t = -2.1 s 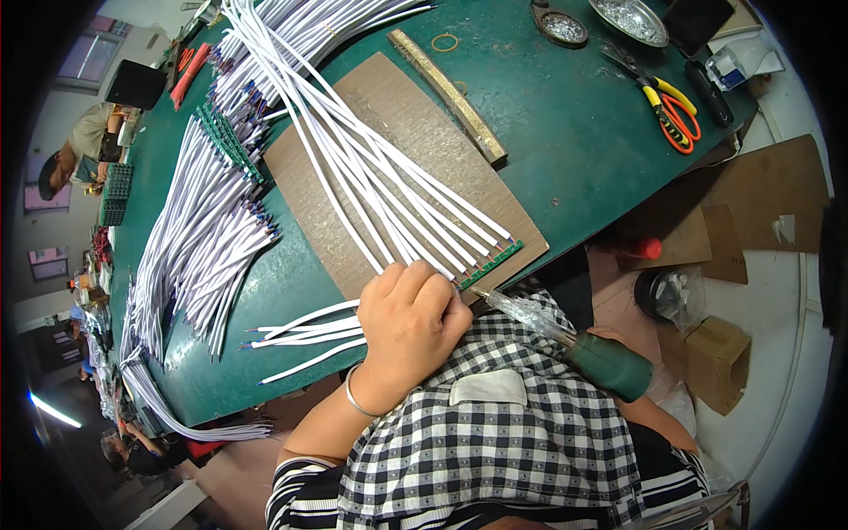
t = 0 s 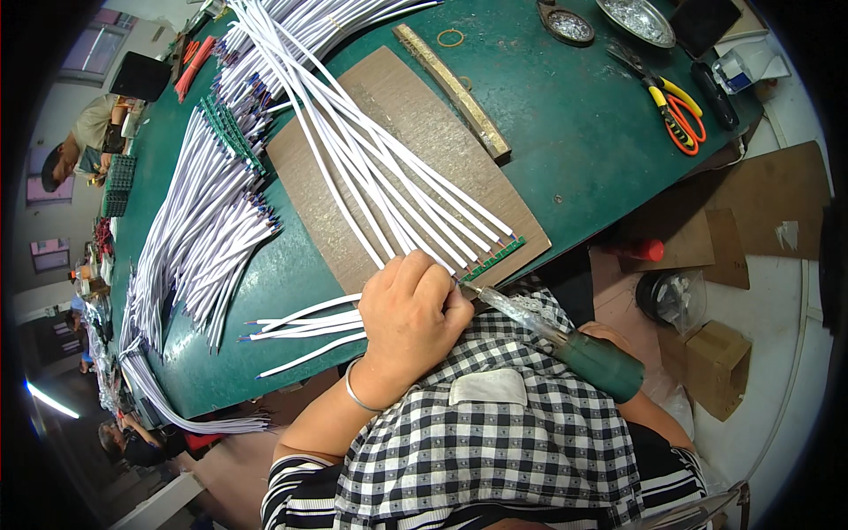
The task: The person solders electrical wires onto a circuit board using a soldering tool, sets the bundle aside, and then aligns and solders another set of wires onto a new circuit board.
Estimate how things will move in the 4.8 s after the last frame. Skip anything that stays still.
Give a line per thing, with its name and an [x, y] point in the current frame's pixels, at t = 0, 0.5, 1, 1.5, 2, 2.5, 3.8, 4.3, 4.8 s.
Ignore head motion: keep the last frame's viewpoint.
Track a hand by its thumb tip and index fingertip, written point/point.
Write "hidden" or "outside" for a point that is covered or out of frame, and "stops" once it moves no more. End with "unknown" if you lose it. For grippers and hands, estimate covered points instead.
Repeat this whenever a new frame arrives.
green-handled soldering iron: [567, 343] [564, 342] [573, 340] [606, 300] [610, 305] [597, 325] [581, 337] [574, 338] [568, 337]
left hand: [450, 290]/[441, 292] [450, 291]/[441, 294] [448, 293]/[440, 292] [341, 258]/[336, 248] [276, 225]/[270, 221] [438, 282]/[436, 278] [457, 285]/[454, 282] [457, 287]/[450, 289] [456, 286]/[449, 290]
right hand: [560, 360]/[570, 338] [555, 358]/[572, 333] [564, 358]/[572, 333] [595, 348]/[591, 316] [604, 348]/[591, 309] [580, 364]/[588, 330] [565, 363]/[578, 336] [568, 358]/[576, 331] [568, 354]/[572, 333]

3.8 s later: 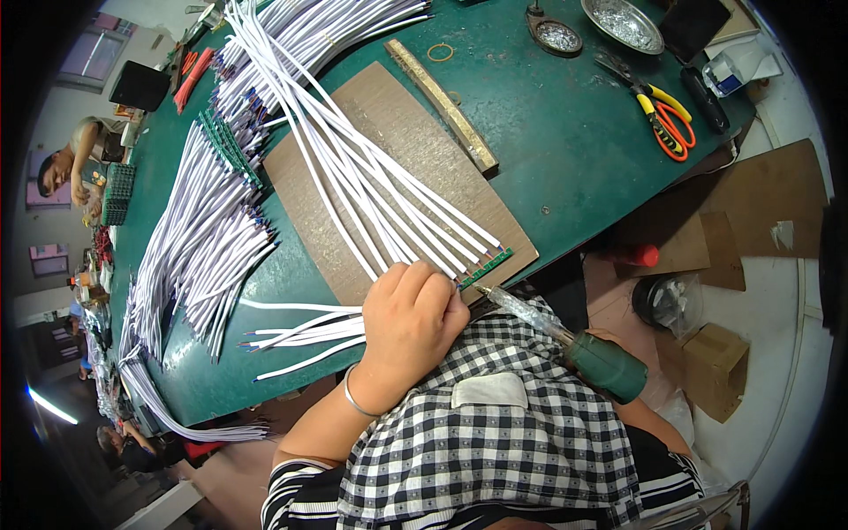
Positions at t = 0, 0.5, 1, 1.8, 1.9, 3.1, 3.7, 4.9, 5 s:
green-handled soldering iron: [574, 343] [567, 345] [561, 344] [574, 341] [584, 339] [589, 325] [579, 344] [567, 340] [567, 340]
short white wire: [347, 309] [351, 303] [351, 303] [354, 299] [353, 301] [315, 308] hidden hidden hidden
short white wire: hidden hidden hidden hidden hidden [318, 302] [362, 304] stops
left hand: [449, 294]/[445, 292] [449, 296]/[442, 299] [448, 295]/[441, 299] [449, 293]/[444, 295] [448, 294]/[443, 296] [404, 275]/[396, 269] [457, 287]/[455, 286] [457, 286]/[459, 276] [458, 286]/[458, 276]
right hand: [559, 370]/[571, 343] [561, 364]/[568, 338] [561, 360]/[565, 340] [569, 350]/[567, 349] [570, 355]/[570, 345] [578, 362]/[575, 340] [559, 373]/[571, 344] stops

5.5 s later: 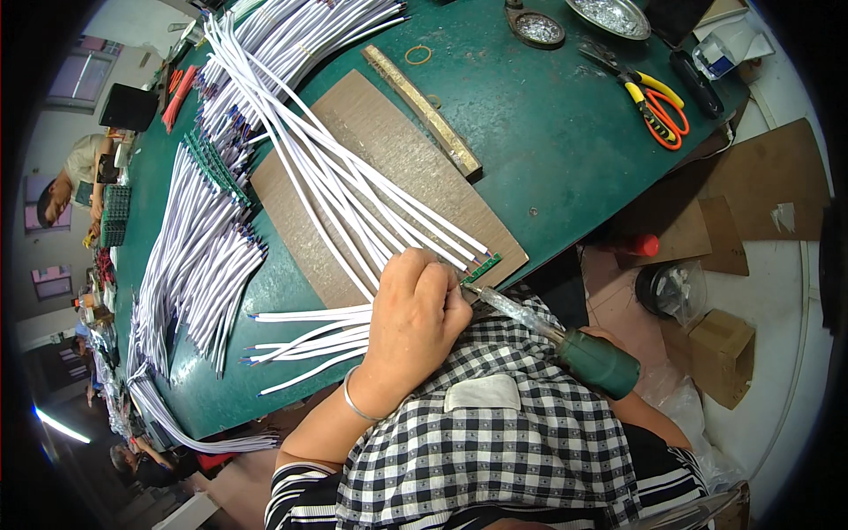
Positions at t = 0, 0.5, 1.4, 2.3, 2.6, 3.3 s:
green-handled soldering iron: [563, 341] [588, 324] [604, 311] [584, 338] [581, 338] [568, 338]
short white wire: hidden hidden [231, 314] [345, 299] [358, 304] [358, 302]
left hand: [449, 292]/[447, 284] [452, 292]/[449, 281] [288, 261]/[279, 259] [449, 291]/[446, 287] [456, 293]/[451, 292] [457, 288]/[449, 290]
right hand: [555, 368]/[571, 335] [579, 360]/[575, 333] [597, 355]/[584, 311] [569, 370]/[579, 342] [567, 371]/[575, 342] [554, 365]/[564, 339]

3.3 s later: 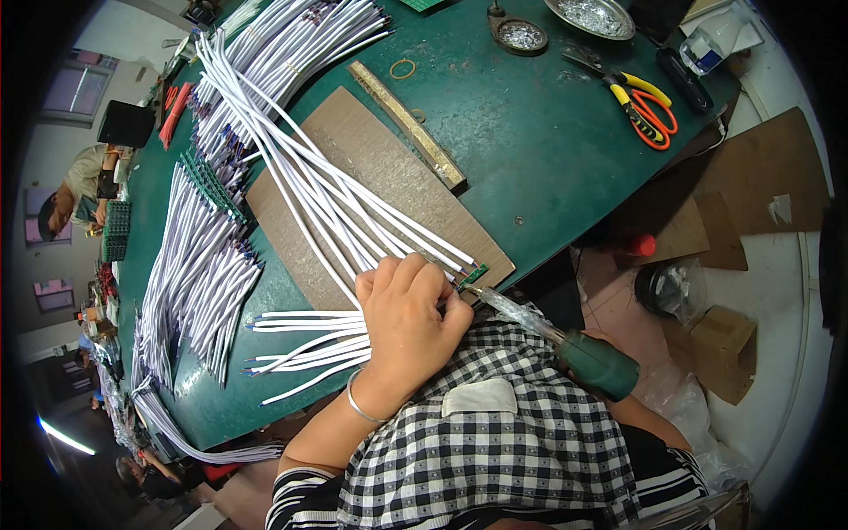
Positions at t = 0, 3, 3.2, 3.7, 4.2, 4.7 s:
green-handled soldering iron: [564, 342] [567, 341] [582, 339] [591, 322] [604, 296] [590, 319]
short white wire: [354, 314] [358, 310] [358, 309] [363, 304] [362, 298] [365, 313]
left hand: [450, 298]/[441, 300] [447, 296]/[438, 301] [447, 297]/[441, 302] [454, 294]/[445, 292] [439, 294]/[424, 282] [254, 277]/[249, 275]
right hand: [552, 369]/[561, 344] [555, 368]/[565, 342] [559, 365]/[565, 337] [574, 347]/[571, 326] [589, 335]/[584, 311] [585, 362]/[574, 320]

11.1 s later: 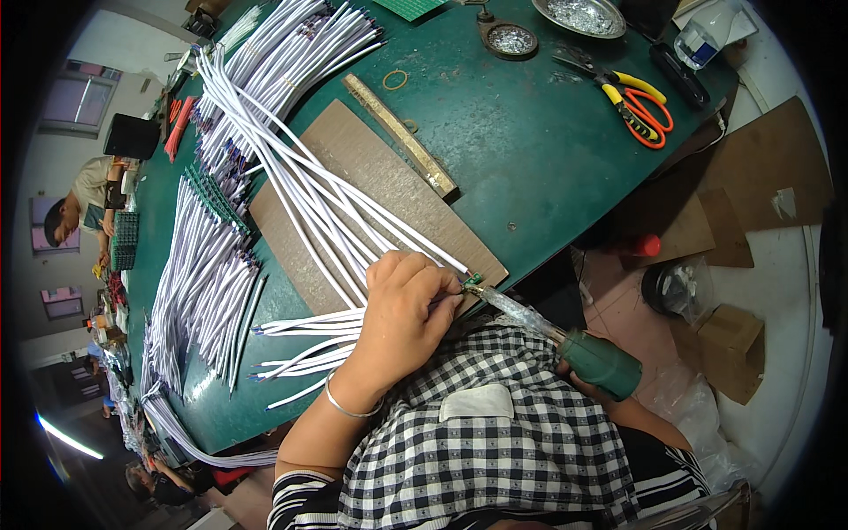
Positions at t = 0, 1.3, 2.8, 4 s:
green-handled soldering iron: [564, 342] [588, 324] [589, 311] [579, 336]
short white wire: hidden hidden [247, 289] [365, 298]
left hand: [449, 301]/[447, 292] [463, 288]/[451, 284] [314, 265]/[310, 253] [455, 280]/[453, 275]
right hand: [558, 372]/[572, 340] [580, 364]/[575, 329] [586, 353]/[571, 313] [569, 366]/[570, 347]

